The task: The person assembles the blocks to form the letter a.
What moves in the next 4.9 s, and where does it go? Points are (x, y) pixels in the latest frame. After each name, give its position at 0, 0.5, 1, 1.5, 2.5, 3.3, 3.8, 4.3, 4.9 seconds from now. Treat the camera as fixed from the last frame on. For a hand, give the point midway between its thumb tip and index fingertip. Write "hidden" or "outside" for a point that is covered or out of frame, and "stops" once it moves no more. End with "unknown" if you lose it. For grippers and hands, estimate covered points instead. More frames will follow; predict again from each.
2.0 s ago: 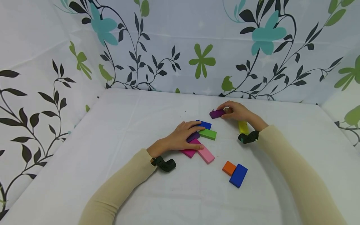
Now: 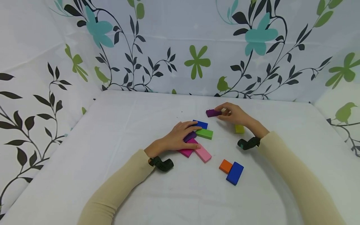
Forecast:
right hand: (214, 114) (214, 120) (214, 127) (216, 135) (219, 148) (222, 160) stops

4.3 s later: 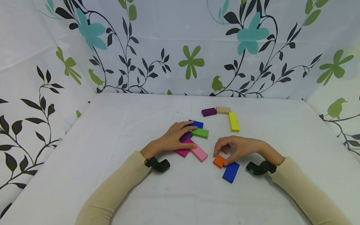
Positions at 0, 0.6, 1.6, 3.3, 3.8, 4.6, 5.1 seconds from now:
small orange block: (219, 161) (219, 161) (227, 150) (238, 135) stops
right hand: (217, 159) (217, 160) (225, 151) (236, 137) (235, 136) (236, 135) (235, 132)

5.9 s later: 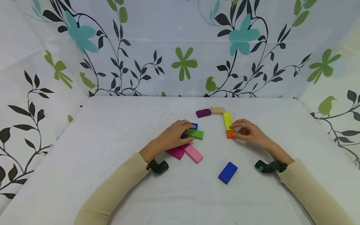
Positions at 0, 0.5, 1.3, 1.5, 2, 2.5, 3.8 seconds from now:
green block: (195, 134) (195, 134) (196, 136) (198, 134) (204, 136) (210, 136) (219, 135)
left hand: (191, 134) (190, 134) (192, 136) (194, 135) (198, 136) (205, 137) (214, 136)

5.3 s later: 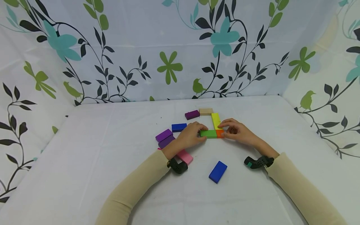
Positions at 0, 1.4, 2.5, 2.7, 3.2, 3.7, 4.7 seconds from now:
left hand: (204, 134) (195, 131) (182, 128) (180, 128) (176, 128) (176, 128) (179, 130)

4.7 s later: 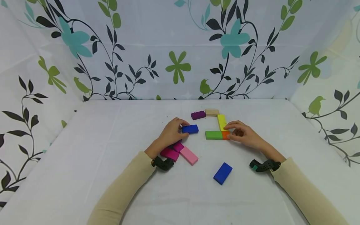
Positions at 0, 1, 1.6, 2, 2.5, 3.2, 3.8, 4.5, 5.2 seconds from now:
blue block: (190, 129) (196, 135) stops
left hand: (186, 130) (191, 136) (191, 136) (192, 137) (192, 137) (192, 137) (192, 133) (186, 133) (186, 138)

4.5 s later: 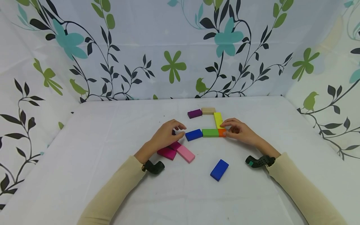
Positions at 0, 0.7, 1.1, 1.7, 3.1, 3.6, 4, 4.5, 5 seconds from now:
left hand: (182, 132) (182, 137) (184, 143) (186, 151) (184, 151) (183, 149) stops

